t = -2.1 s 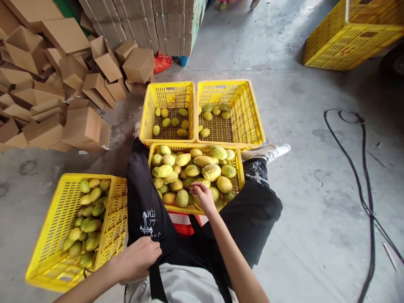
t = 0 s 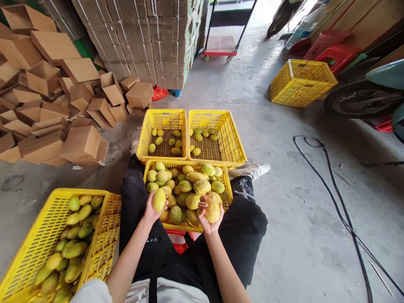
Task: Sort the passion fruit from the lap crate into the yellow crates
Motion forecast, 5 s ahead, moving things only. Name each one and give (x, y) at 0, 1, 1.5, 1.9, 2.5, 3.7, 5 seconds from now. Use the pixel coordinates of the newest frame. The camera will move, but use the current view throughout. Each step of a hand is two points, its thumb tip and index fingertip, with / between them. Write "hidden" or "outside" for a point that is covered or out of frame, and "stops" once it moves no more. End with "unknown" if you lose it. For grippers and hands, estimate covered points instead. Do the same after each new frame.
large wrinkled yellow passion fruit: (212, 208) (200, 203) (200, 205) (199, 203) (196, 204) (195, 206) (193, 204)
right hand: (217, 202)/(209, 194) (204, 198)/(198, 194) (204, 199)/(197, 193) (204, 197)/(197, 192) (200, 197)/(193, 194) (200, 198)/(192, 193) (198, 200)/(191, 194)

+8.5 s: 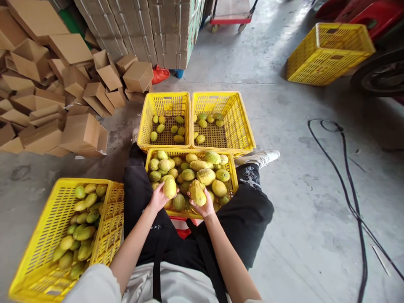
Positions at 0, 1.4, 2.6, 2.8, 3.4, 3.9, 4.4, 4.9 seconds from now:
left hand: (165, 183)/(171, 181) (169, 186)/(175, 183) (168, 184)/(170, 181) (165, 182)/(172, 182) (171, 187)/(174, 183) stops

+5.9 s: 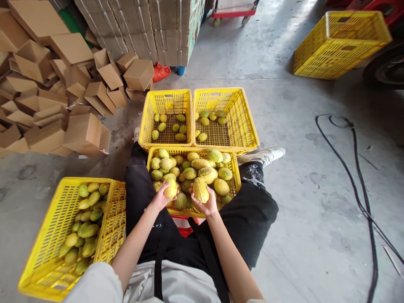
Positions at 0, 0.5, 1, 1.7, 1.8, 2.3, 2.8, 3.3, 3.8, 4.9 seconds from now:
left hand: (170, 183)/(172, 180) (169, 182)/(176, 179) (170, 183)/(177, 185) (166, 182)/(174, 181) (168, 182)/(175, 182) (174, 185)/(178, 188) (171, 185)/(176, 185) (173, 184)/(174, 182) stops
right hand: (205, 187)/(198, 183) (205, 186)/(197, 180) (198, 191)/(197, 180) (201, 188)/(195, 182) (200, 188)/(196, 181) (197, 189)/(192, 184) (202, 188)/(195, 185) stops

